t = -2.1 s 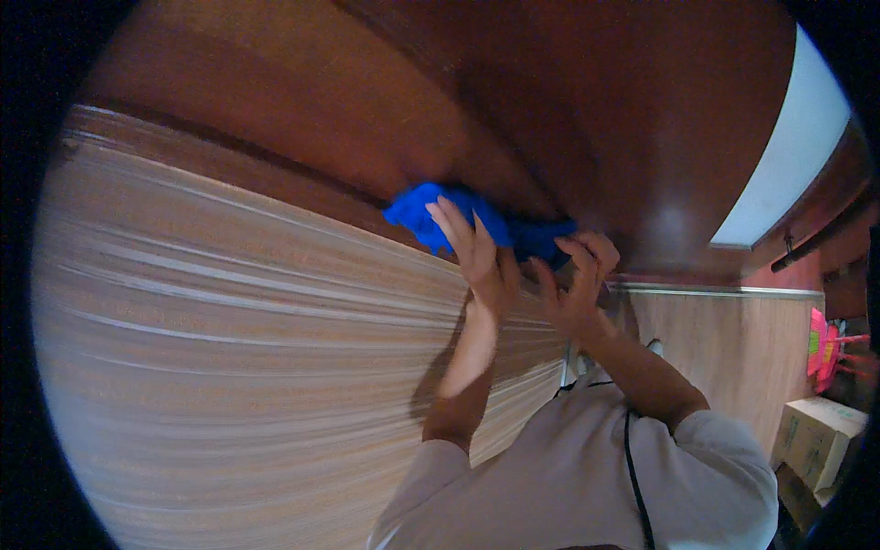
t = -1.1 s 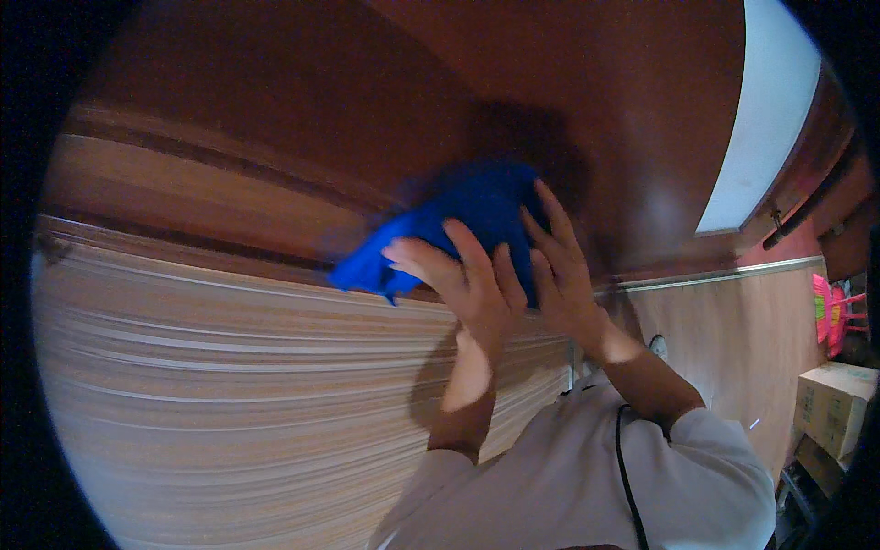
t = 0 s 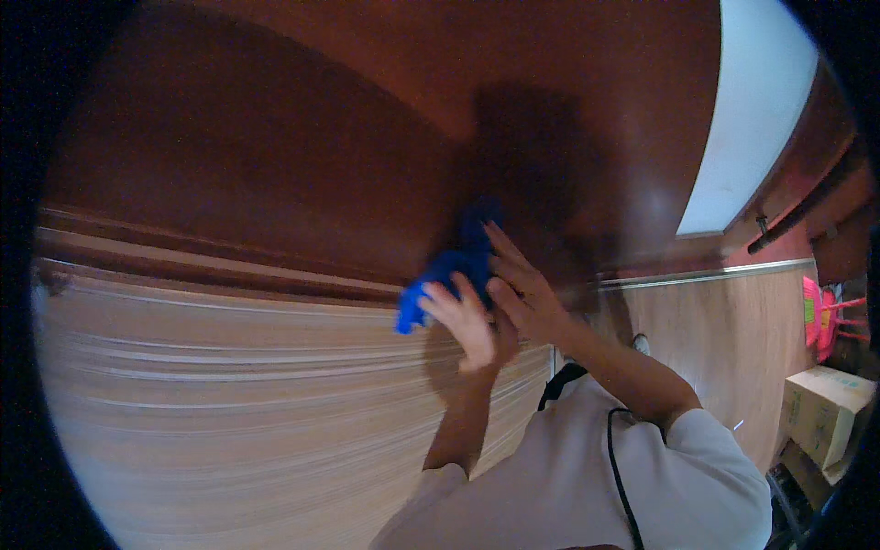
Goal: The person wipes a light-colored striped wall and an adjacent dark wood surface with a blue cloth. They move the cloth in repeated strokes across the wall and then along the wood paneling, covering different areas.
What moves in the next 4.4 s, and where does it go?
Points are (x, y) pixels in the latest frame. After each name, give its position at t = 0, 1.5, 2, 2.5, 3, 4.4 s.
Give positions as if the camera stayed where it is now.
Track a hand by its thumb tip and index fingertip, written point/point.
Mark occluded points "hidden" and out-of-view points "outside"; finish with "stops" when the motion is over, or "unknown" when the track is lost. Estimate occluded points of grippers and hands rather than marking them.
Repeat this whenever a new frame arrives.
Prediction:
blue cloth: (454, 269) (332, 146) (431, 152) (524, 267) (495, 218) (556, 134)
left hand: (493, 300)/(452, 276) (400, 161)/(354, 119) (516, 152)/(474, 131) (562, 279)/(536, 246) (565, 244)/(515, 210) (560, 157)/(516, 132)
right hand: (498, 284)/(484, 253) (418, 183)/(399, 145) (498, 205)/(481, 186) (552, 251)/(544, 237) (510, 197)/(490, 180) (585, 160)/(568, 123)

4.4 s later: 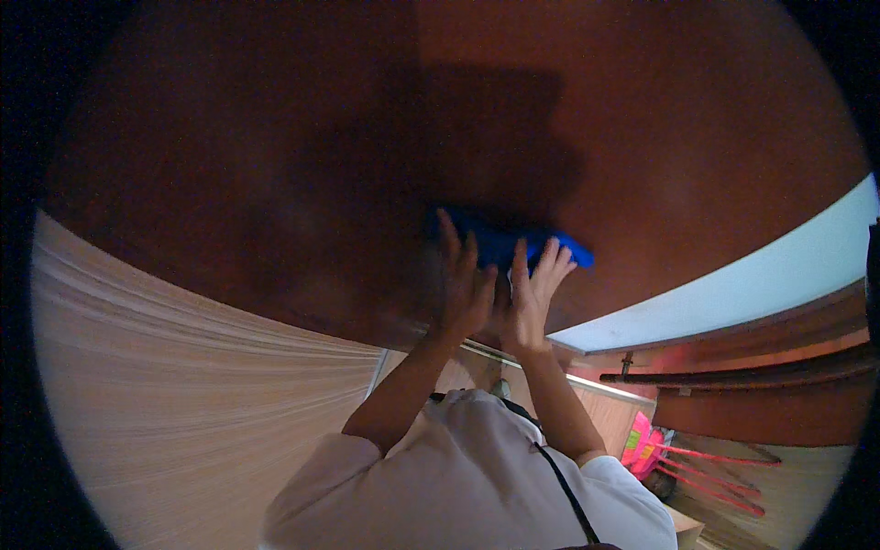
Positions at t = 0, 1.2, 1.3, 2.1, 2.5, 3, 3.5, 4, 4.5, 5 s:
blue cloth: (506, 243) (562, 122) (573, 119) (520, 260) (533, 265) (563, 275) (593, 250) (685, 210) (583, 298) (625, 310)
left hand: (496, 267)/(474, 222) (566, 141)/(558, 75) (593, 127)/(585, 69) (492, 267)/(483, 239) (513, 280)/(508, 253) (550, 291)/(552, 259) (590, 263)/(613, 233) (691, 248)/(735, 231) (573, 316)/(586, 291) (609, 327)/(613, 302)
right hand: (512, 275)/(522, 242) (521, 240)/(555, 188) (536, 232)/(577, 180) (537, 305)/(560, 276) (538, 301)/(565, 271) (559, 307)/(590, 283) (571, 302)/(606, 278) (630, 286)/(661, 271) (585, 333)/(615, 317) (627, 337)/(662, 319)

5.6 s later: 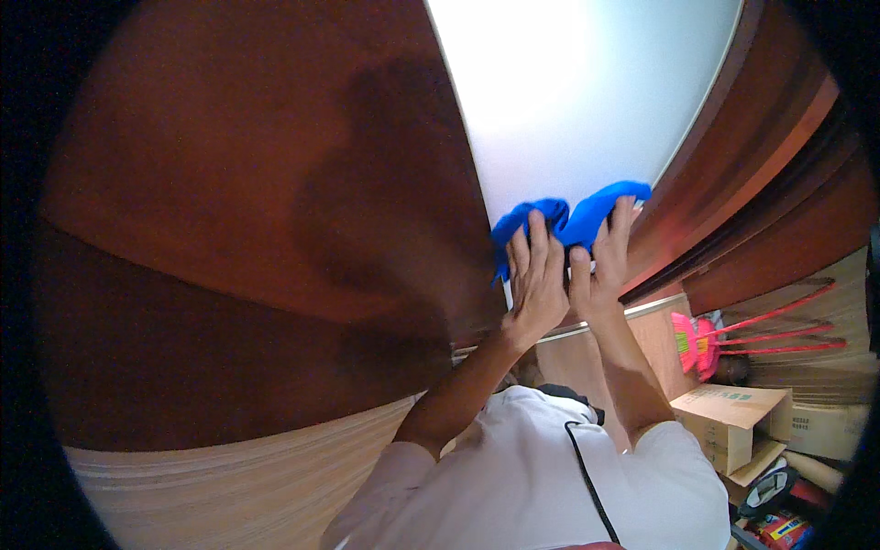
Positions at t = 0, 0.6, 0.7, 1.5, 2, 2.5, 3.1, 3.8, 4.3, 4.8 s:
blue cloth: (567, 224) (579, 226) (572, 245) (519, 178) (594, 172) (600, 210) (552, 281) (576, 293) (594, 287) (624, 282)
left hand: (566, 264)/(551, 231) (562, 254)/(555, 219) (552, 264)/(545, 231) (491, 216)/(502, 145) (618, 203)/(625, 127) (615, 255)/(636, 215) (552, 306)/(572, 275) (554, 308)/(573, 277) (580, 298)/(583, 266) (612, 294)/(617, 263)
right hand: (577, 251)/(597, 208) (601, 248)/(610, 210) (591, 258)/(601, 223) unknown

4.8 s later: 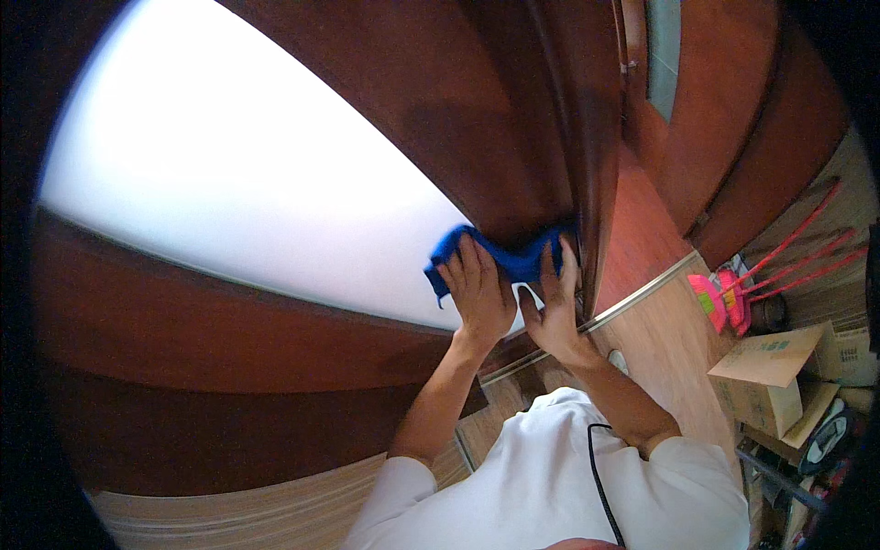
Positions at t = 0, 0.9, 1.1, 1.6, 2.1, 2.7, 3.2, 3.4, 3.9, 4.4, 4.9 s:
blue cloth: (502, 257) (464, 186) (375, 88) (465, 206) (499, 243) (585, 269) (573, 241) (573, 245) (529, 246) (489, 266) (449, 258)
left hand: (501, 273)/(472, 241) (469, 216)/(420, 162) (385, 127)/(343, 55) (460, 222)/(433, 194) (496, 256)/(489, 237) (577, 289)/(565, 269) (573, 266)/(553, 247) (575, 265)/(556, 242) (536, 279)/(518, 260) (502, 284)/(481, 270) (473, 272)/(431, 268)
right hand: (525, 290)/(544, 244) (477, 231)/(482, 187) (443, 171)/(441, 101) (494, 246)/(496, 220) (524, 258)/(524, 251) (606, 275)/(613, 261) (590, 245)/(594, 239) (584, 245)/(589, 232) (532, 245)/(539, 237) (503, 270)/(502, 253) (469, 271)/(453, 249)

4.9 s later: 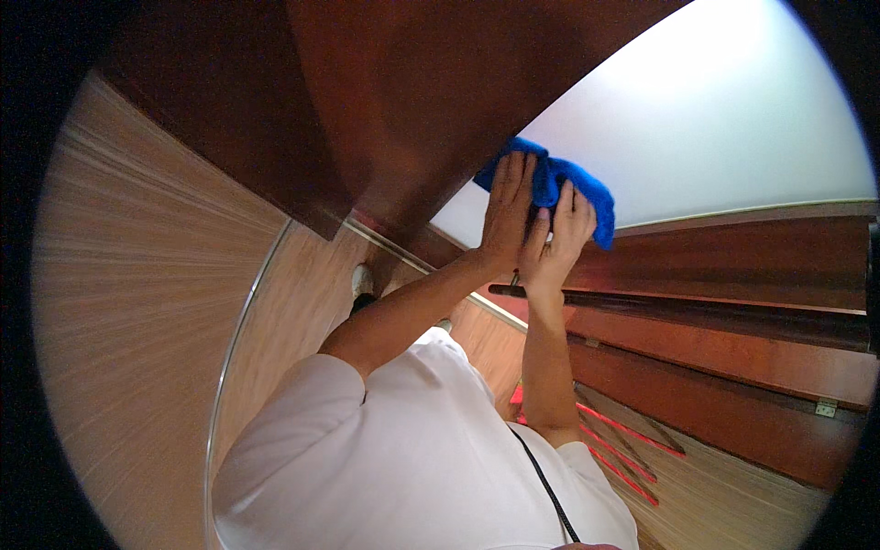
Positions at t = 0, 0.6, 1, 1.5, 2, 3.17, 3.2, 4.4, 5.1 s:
blue cloth: (550, 183) (568, 177) (616, 135) (681, 120) (721, 49) (483, 136) (481, 134) outside hidden
left hand: (537, 211)/(525, 162) (542, 195)/(558, 148) (596, 158)/(611, 108) (653, 125)/(673, 75) (647, 114)/(665, 68) (474, 155)/(476, 120) (474, 152)/(477, 117) outside unknown
right hand: (548, 217)/(569, 190) (584, 207)/(604, 173) (618, 176)/(646, 133) (698, 155)/(727, 112) (731, 48)/(764, 14) (490, 154)/(517, 125) (493, 154)/(519, 123) unknown

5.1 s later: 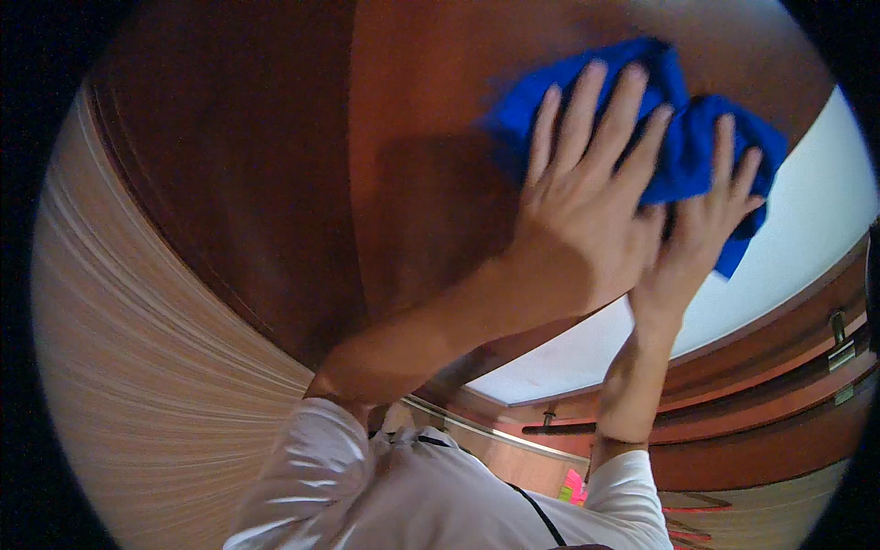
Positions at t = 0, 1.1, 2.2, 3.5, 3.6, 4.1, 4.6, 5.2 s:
blue cloth: (653, 137) (490, 303) (465, 247) (420, 326) (416, 327) (361, 353) (375, 360) (387, 346)
left hand: (637, 214)/(649, 123) (464, 325)/(453, 284) (444, 290)/(435, 247) (408, 341)/(412, 331) (405, 342)/(405, 329) (358, 381)/(348, 373) (366, 378)/(352, 371) (378, 349)/(357, 349)
right hand: (650, 193)/(672, 133) (493, 325)/(504, 301) (463, 279)/(461, 249) (419, 342)/(411, 323) (417, 342)/(410, 323) (369, 360)/(372, 335) (388, 360)/(384, 343) (405, 337)/(409, 316)

